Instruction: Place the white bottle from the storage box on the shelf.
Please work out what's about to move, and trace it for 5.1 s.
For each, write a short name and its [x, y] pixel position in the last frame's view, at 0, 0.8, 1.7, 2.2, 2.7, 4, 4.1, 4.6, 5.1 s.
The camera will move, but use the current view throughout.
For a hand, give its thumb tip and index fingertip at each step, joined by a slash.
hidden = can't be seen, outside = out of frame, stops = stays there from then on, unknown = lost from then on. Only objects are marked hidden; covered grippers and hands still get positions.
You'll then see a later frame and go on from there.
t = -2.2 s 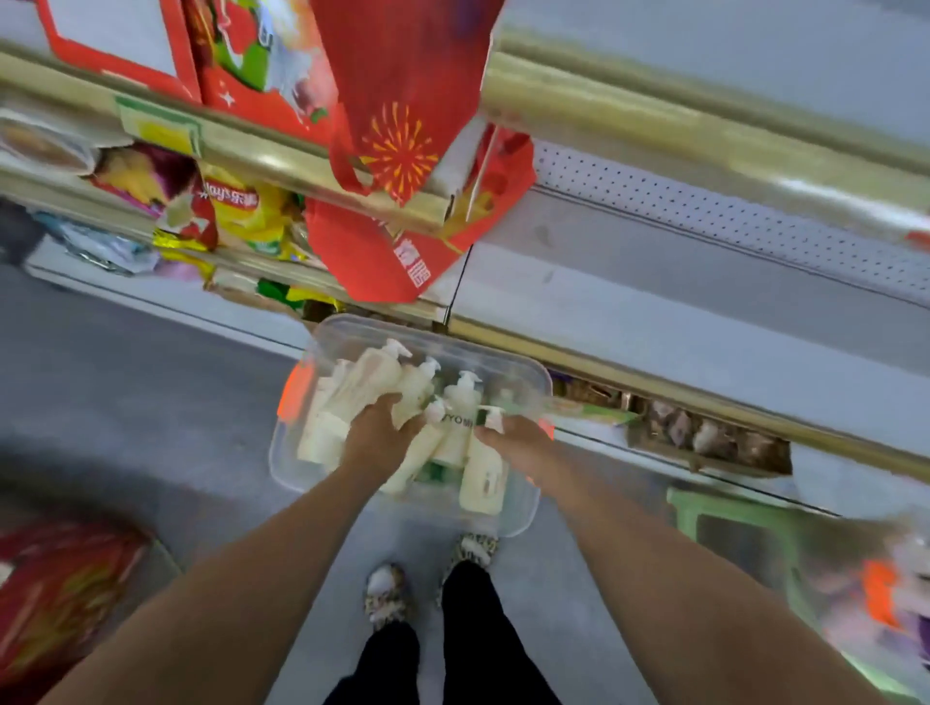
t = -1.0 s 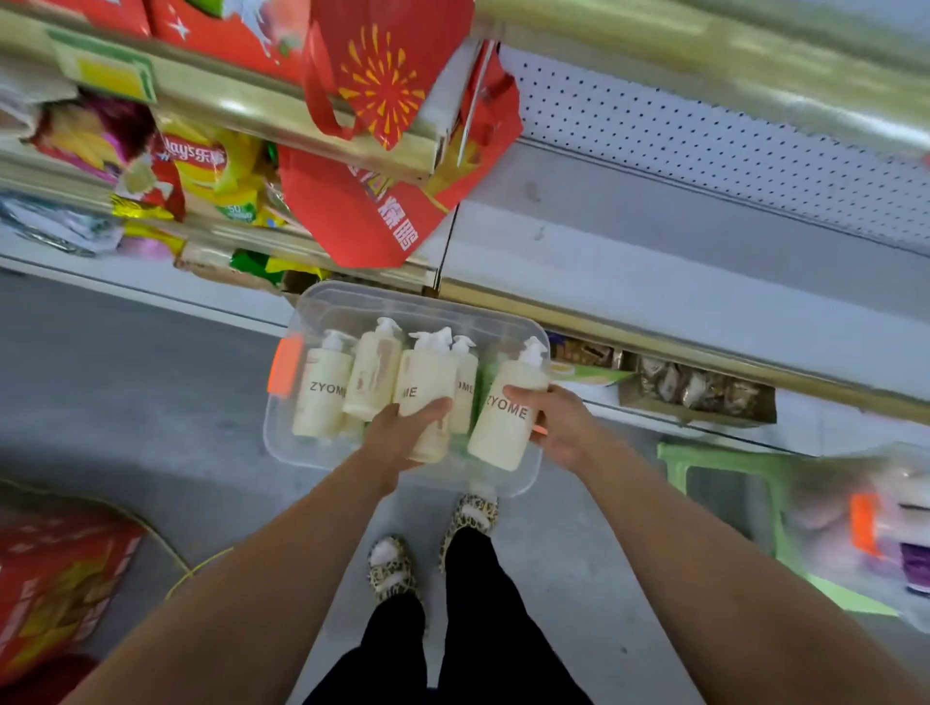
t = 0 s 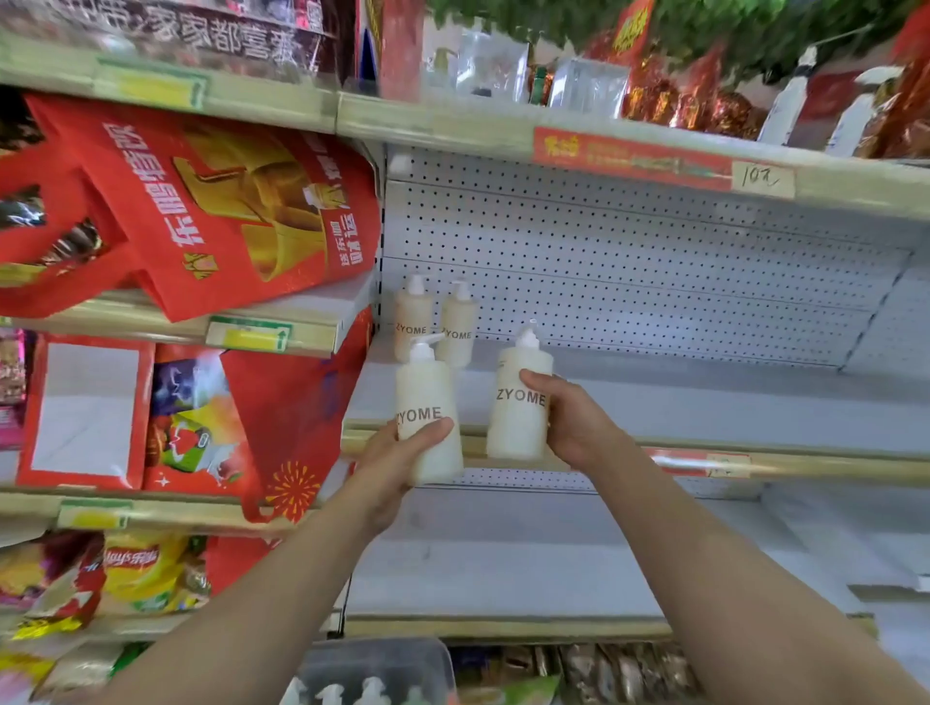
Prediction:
white ZYOME pump bottle: [427, 417] [391, 386] [416, 393] [479, 368] [466, 351] stops
white ZYOME pump bottle: [520, 401] [431, 351] [404, 323] [407, 337] [412, 334] [408, 344] stops
left hand: [452, 429]/[442, 421] [406, 381]/[407, 382] [430, 388]/[427, 388] [421, 343]/[366, 336] [430, 344]/[389, 328] [319, 448]/[287, 422] [308, 490]/[279, 468] outside outside
right hand: [515, 380]/[510, 378] [420, 346]/[437, 320] [431, 326]/[420, 343] [463, 350]/[485, 339] [455, 346]/[474, 318] [384, 460]/[416, 428] [376, 503]/[406, 473] outside outside

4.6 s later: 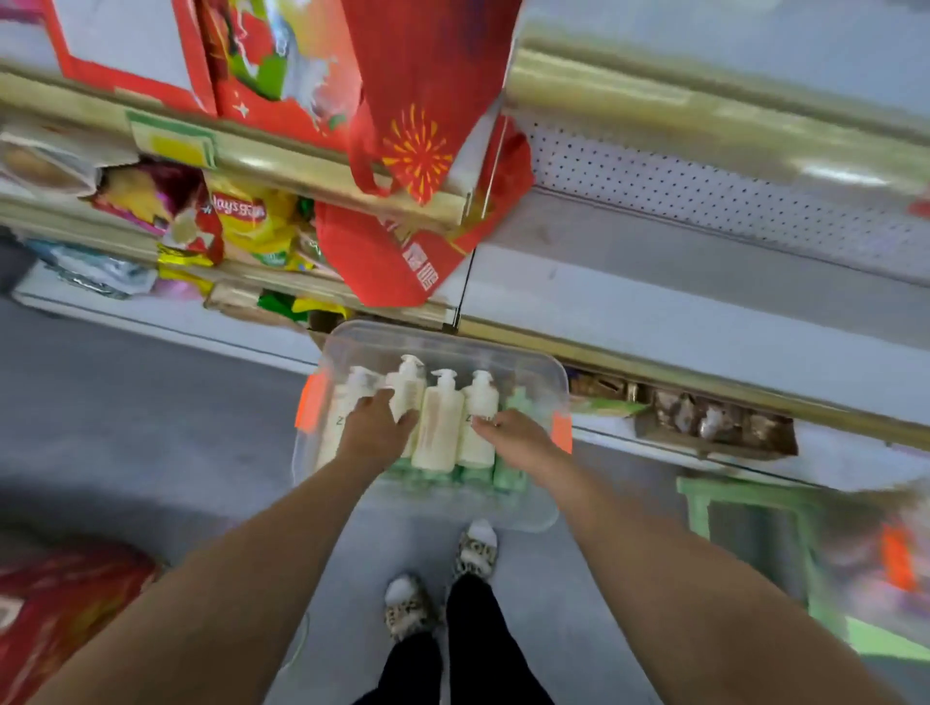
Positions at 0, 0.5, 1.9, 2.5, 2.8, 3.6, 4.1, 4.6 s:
white ZYOME pump bottle: [439, 426] [445, 416] [611, 283] outside outside outside outside outside
white ZYOME pump bottle: [478, 423] [484, 421] [785, 282] outside outside outside outside outside
left hand: [414, 411]/[388, 392] [460, 431]/[425, 410] [650, 346]/[620, 287] outside outside outside outside outside
right hand: [469, 419]/[484, 439] [466, 418]/[475, 425] [832, 342]/[717, 265] outside outside outside outside outside

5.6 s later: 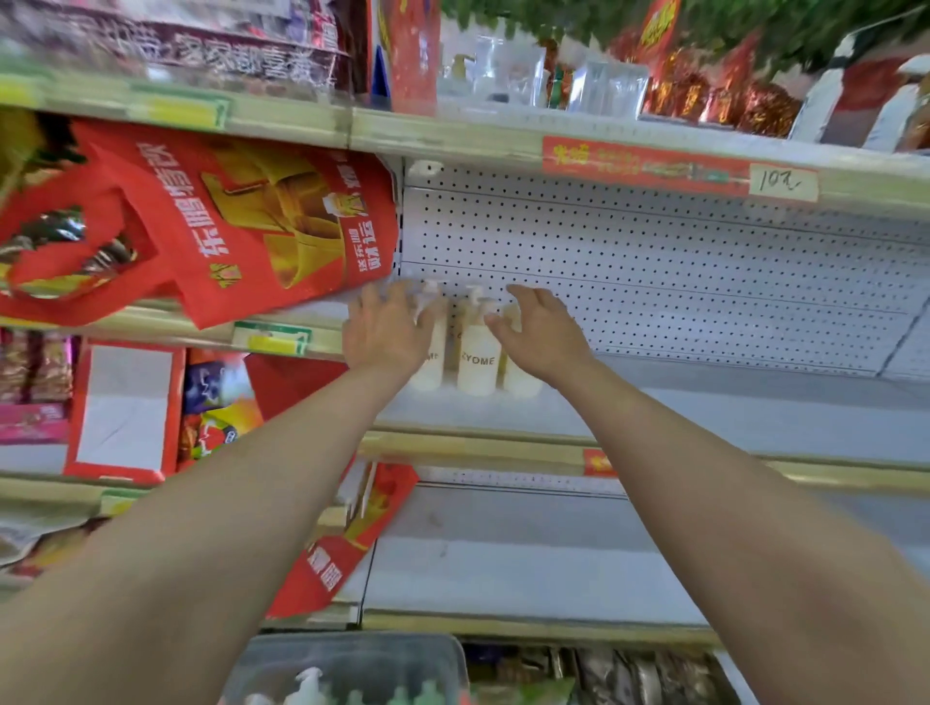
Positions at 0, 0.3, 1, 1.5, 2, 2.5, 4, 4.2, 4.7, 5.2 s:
white ZYOME pump bottle: hidden outside outside outside outside [311, 654] [379, 438] [408, 439] [477, 394] [480, 367]
white ZYOME pump bottle: outside outside outside outside outside [395, 649] [425, 363] [420, 351] [421, 364] [425, 360]
left hand: [431, 303]/[407, 283] [378, 371]/[351, 354] [262, 694]/[238, 704] outside outside [329, 666]/[337, 663] [396, 459]/[400, 442] [427, 454]/[429, 439] [447, 393]/[415, 378] [446, 379]/[412, 344]
right hand: [491, 313]/[510, 284] [439, 386]/[464, 360] [339, 679]/[361, 673] outside outside [379, 635]/[388, 636] [421, 365]/[449, 354] [430, 369]/[426, 385] [476, 376]/[485, 366] [475, 371]/[494, 339]

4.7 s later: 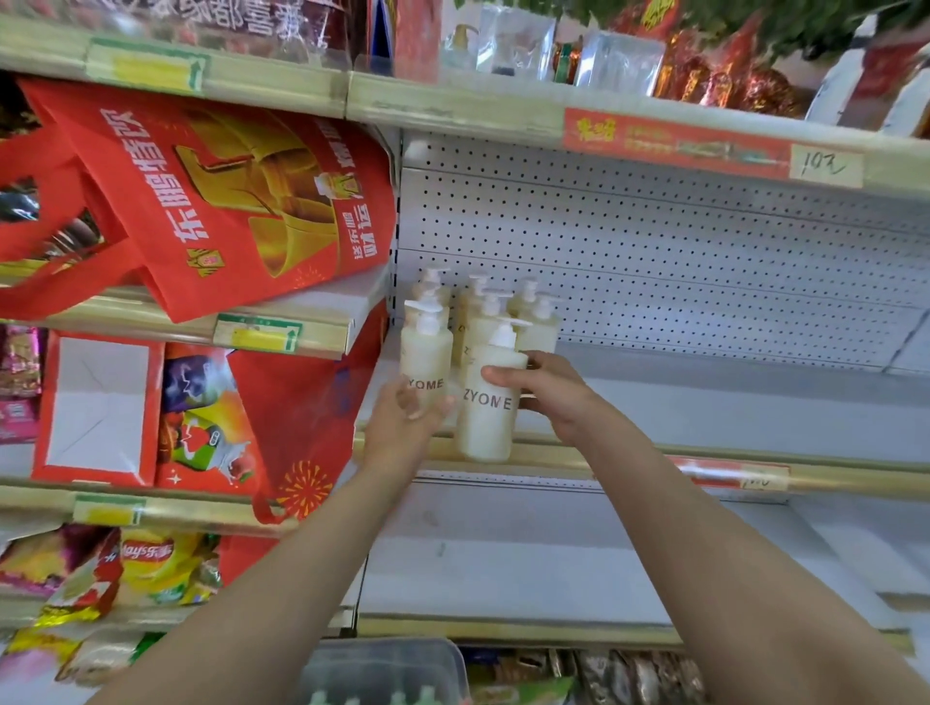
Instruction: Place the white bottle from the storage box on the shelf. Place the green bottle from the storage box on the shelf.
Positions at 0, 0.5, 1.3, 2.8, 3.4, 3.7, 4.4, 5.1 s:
white ZYOME pump bottle: [490, 400] [488, 376] [484, 375] hidden hidden hidden [490, 375] [490, 375]
white ZYOME pump bottle: hidden hidden hidden outside outside outside [351, 594] [543, 391]
green bottle: outside outside outside outside outside outside [396, 666] [669, 403]
left hand: [452, 395]/[416, 377] [449, 377]/[412, 339] [443, 378]/[407, 352] outside outside outside [367, 618]/[363, 590] [585, 418]/[544, 389]
right hand: [484, 377]/[492, 364] [480, 370]/[500, 334] [492, 363]/[532, 329] outside outside outside [404, 632]/[398, 621] [647, 395]/[619, 389]

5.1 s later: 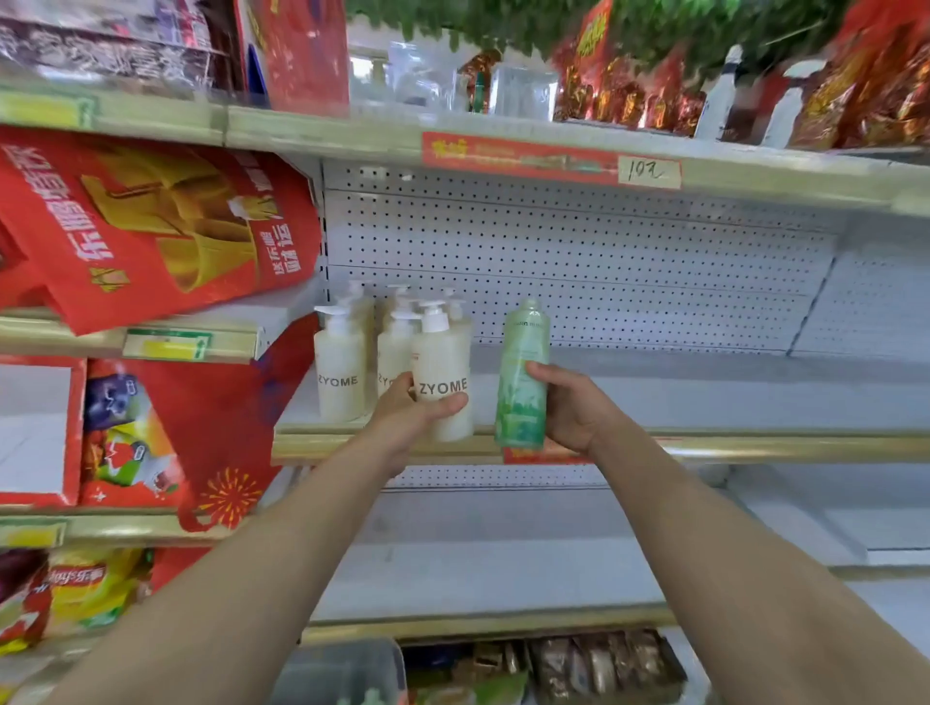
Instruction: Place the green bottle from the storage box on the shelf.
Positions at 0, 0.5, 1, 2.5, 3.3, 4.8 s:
white ZYOME pump bottle: [442, 381] [460, 373] stops
green bottle: [523, 375] [566, 347] [549, 353] [495, 325] [498, 315] [498, 315]
left hand: [468, 398]/[441, 378] [487, 389]/[457, 371] [484, 391]/[454, 362] [487, 338]/[480, 310] [450, 310]/[430, 263] outside
right hand: [521, 374]/[507, 374] [569, 344]/[544, 346] [549, 352]/[529, 353] [493, 338]/[496, 319] [490, 298]/[508, 277] outside

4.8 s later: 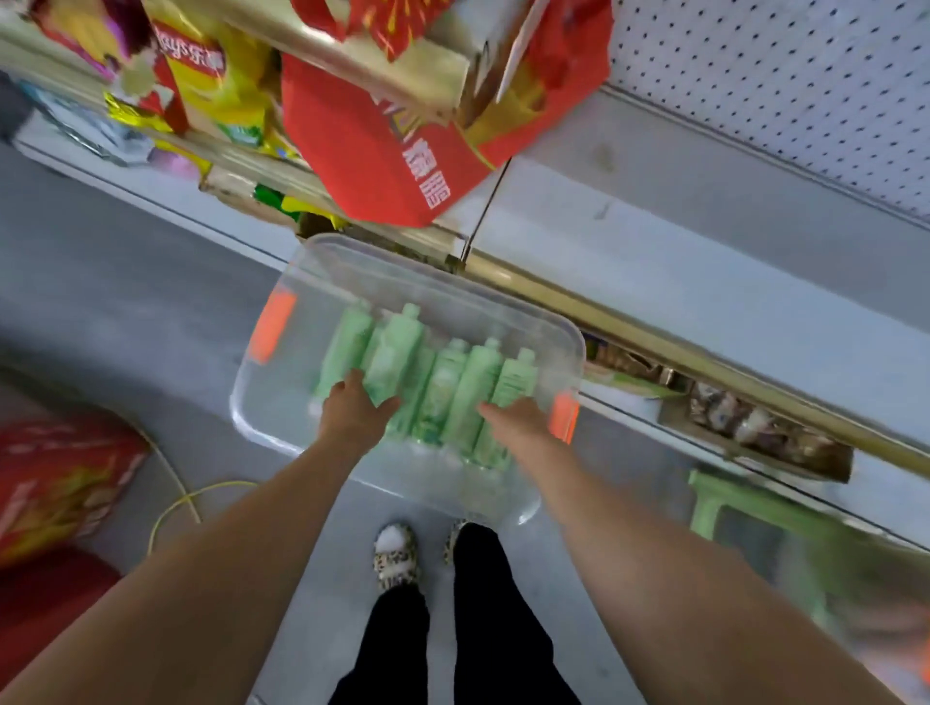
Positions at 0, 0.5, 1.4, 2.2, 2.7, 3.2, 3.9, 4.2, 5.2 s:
green bottle: [507, 401] [501, 398] [635, 402] hidden hidden outside outside outside outside
green bottle: [392, 356] [398, 352] [501, 377] hidden hidden hidden hidden hidden hidden
left hand: [397, 401]/[355, 379] [412, 386]/[371, 355] [500, 436]/[530, 370] unknown
right hand: [473, 403]/[502, 419] [463, 394]/[498, 405] [635, 435]/[584, 371] unknown

